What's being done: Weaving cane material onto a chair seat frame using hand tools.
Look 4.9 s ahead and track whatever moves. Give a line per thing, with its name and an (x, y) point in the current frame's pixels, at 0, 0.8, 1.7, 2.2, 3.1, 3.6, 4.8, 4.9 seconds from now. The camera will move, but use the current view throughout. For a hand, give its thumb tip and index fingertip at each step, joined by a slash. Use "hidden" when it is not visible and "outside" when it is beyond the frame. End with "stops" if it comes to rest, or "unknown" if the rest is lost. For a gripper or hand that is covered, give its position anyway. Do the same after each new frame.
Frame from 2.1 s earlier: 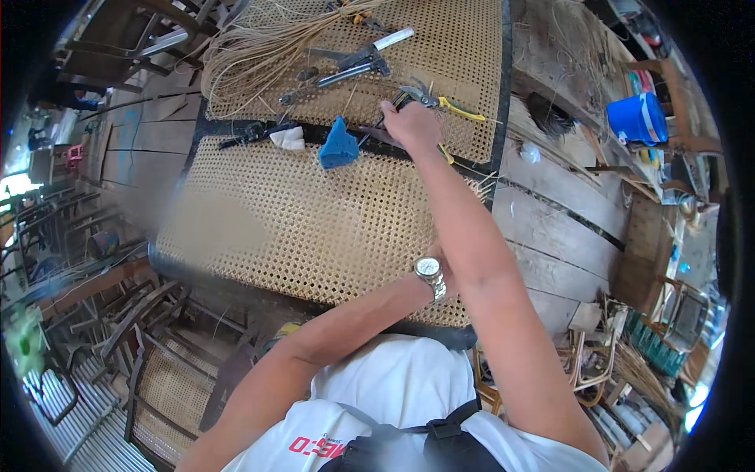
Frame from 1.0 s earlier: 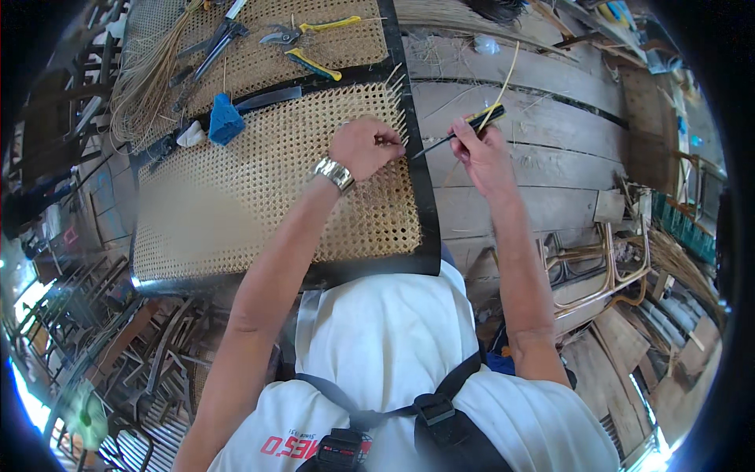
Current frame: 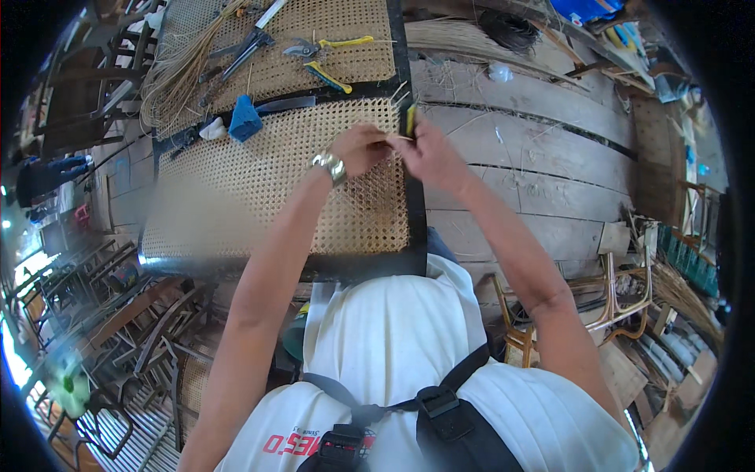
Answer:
black and yellow screwdriver: (410, 120) (454, 122) (425, 99) (284, 185) (246, 74) (247, 87) stops
single thin cane strand: (398, 137) (459, 108) hidden hidden hidden hidden (370, 291) (379, 290)
left hand: (387, 150)/(386, 145) (406, 191)/(395, 168) (389, 205)/(367, 172) (280, 216)/(267, 189) (189, 204)/(177, 192) (233, 216)/(212, 187) (297, 282)/(299, 281) (307, 284)/(307, 283)
right hand: (390, 139)/(397, 122) (428, 125)/(435, 137) (414, 112)/(421, 107) (337, 155)/(321, 142) (273, 77)/(295, 64) (444, 163)/(450, 174) (479, 333)/(478, 334) (486, 331)/(486, 332)

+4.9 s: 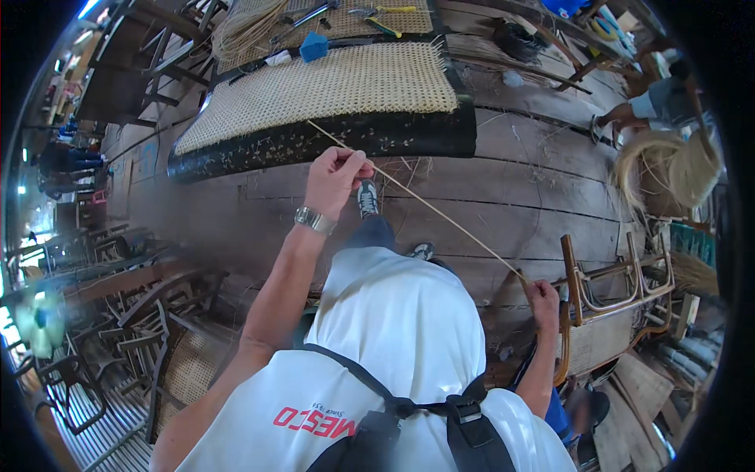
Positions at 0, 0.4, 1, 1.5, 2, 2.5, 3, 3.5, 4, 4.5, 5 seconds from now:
single thin cane strand: (425, 203) (426, 165) (378, 88) (387, 114) (398, 127) (359, 127) (376, 122) (375, 109) (390, 101) (309, 58) (313, 84)
left hand: (359, 153)/(358, 158) (406, 134)/(405, 138) (360, 58)/(364, 64) (278, 108)/(277, 114) (282, 124)/(279, 131) (270, 114)/(269, 120) (274, 113)/(275, 117) (287, 90)/(285, 94) (283, 81)/(278, 79) (206, 63)/(212, 59) (301, 83)/(304, 84)
right hand: (530, 285)/(529, 289) (523, 226)/(528, 219) (409, 97)/(401, 91) (525, 139)/(529, 145) (531, 146)/(536, 153) (538, 157)/(546, 163) (541, 155)/(548, 159) (552, 154)/(562, 162) (550, 151)/(559, 160) (475, 115)/(476, 119) (319, 90)/(319, 93)

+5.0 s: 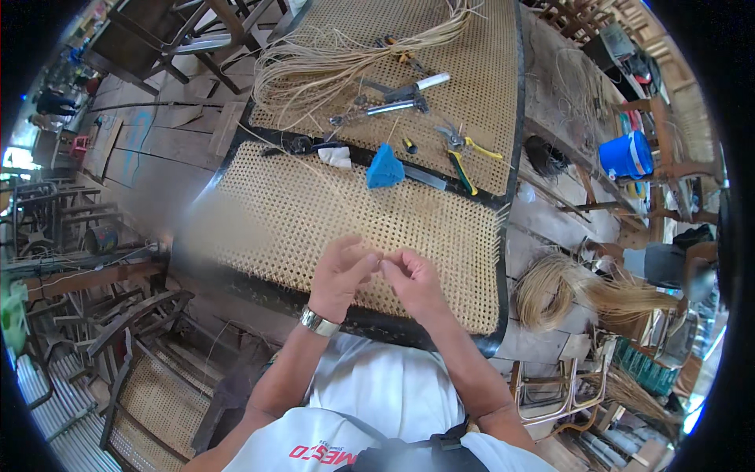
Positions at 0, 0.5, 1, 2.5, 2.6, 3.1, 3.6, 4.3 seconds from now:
single thin cane strand: (377, 253) (326, 227) (331, 231) (447, 274) (455, 276) (438, 295) (396, 228) (373, 293)
flat steel knife blade: (425, 178) (425, 178) (425, 178) (425, 178) (425, 178) (425, 178) (425, 178) (463, 174)
left hand: (368, 254)/(365, 240) (276, 236)/(282, 235) (294, 215)/(300, 221) (465, 309)/(468, 303) (473, 306)/(475, 301) (352, 272)/(356, 263) (318, 243)/(322, 231) (278, 253)/(290, 261)
right hand: (383, 265)/(380, 266) (433, 238)/(435, 242) (437, 190)/(446, 184) (478, 316)/(473, 320) (486, 322)/(481, 325) (524, 340)/(523, 341) (474, 229)/(475, 226) (449, 193)/(448, 193)

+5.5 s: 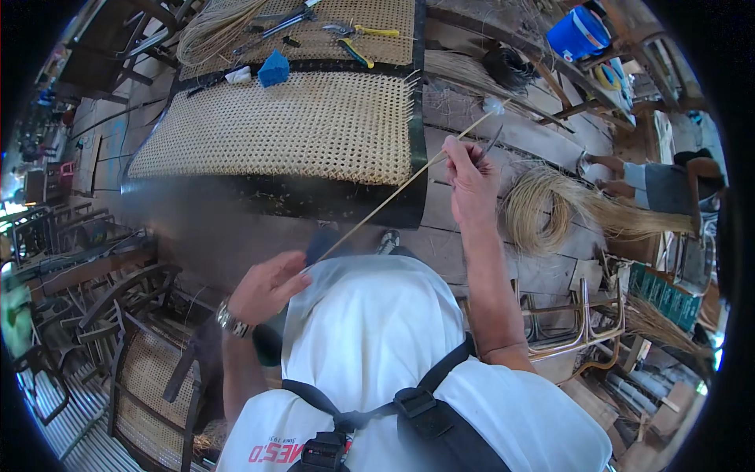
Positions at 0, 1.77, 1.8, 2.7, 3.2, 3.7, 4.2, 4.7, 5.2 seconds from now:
single thin cane strand: (395, 192) (433, 195) (433, 198) (452, 216) (452, 247) (350, 176) (350, 183) (342, 208) (178, 148)
flat steel knife blade: (490, 144) (473, 224) (471, 226) (509, 216) (475, 245) (481, 198) (298, 188) (203, 167) (157, 206)
left hand: (303, 277)/(301, 265) (409, 232)/(413, 241) (410, 232)/(414, 241) (397, 261)/(398, 272) (409, 263)/(411, 278) (349, 192)/(358, 196) (349, 199)/(354, 194) (225, 169)/(185, 145) (131, 184)/(135, 181)
right hand: (452, 141)/(450, 148) (455, 219)/(458, 217) (450, 222)/(453, 221) (483, 205)/(487, 210) (468, 213)/(470, 210) (458, 204)/(458, 209) (363, 185)/(355, 186) (282, 138)/(277, 148) (226, 112)/(229, 115)

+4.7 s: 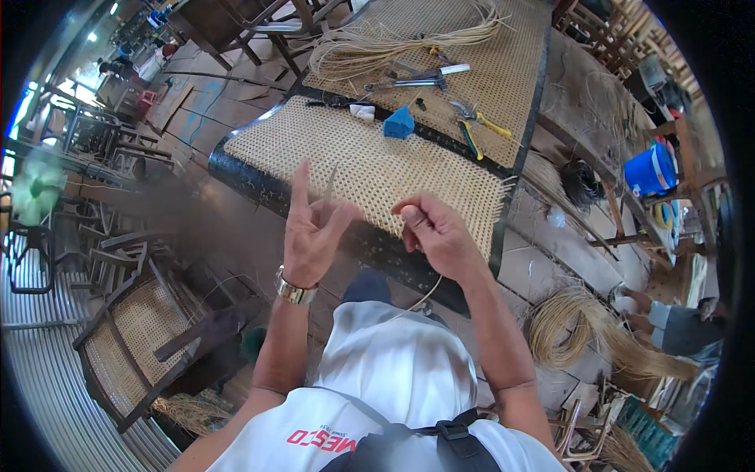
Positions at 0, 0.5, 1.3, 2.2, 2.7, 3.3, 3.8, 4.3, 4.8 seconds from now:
single thin cane strand: (434, 286) (290, 152) (227, 175) (538, 366) (506, 381) (464, 398) (418, 365) (414, 423) (410, 468)
flat steel knife blade: (328, 195) (258, 199) (192, 207) (543, 274) (495, 288) (432, 302) (361, 320) (415, 317) hidden
white wax-like lump: (362, 112) (362, 112) (374, 128) (544, 310) (488, 412) (427, 349) (445, 384) (438, 417) (434, 428)
left hand: (348, 208)/(316, 164) (230, 159)/(235, 158) (206, 195)/(214, 192) (537, 304)/(531, 302) (390, 83)/(388, 82) (430, 328)/(426, 330) (380, 337)/(375, 337) (419, 347)/(429, 338) (424, 414)/(423, 405)
right hand: (409, 206)/(399, 211) (346, 143)/(347, 147) (384, 114)/(374, 115) (541, 318)/(547, 302) (510, 434)/(515, 415) (452, 354)/(445, 330) (460, 393)/(457, 383) (441, 423)/(442, 416) (418, 436)/(438, 419)

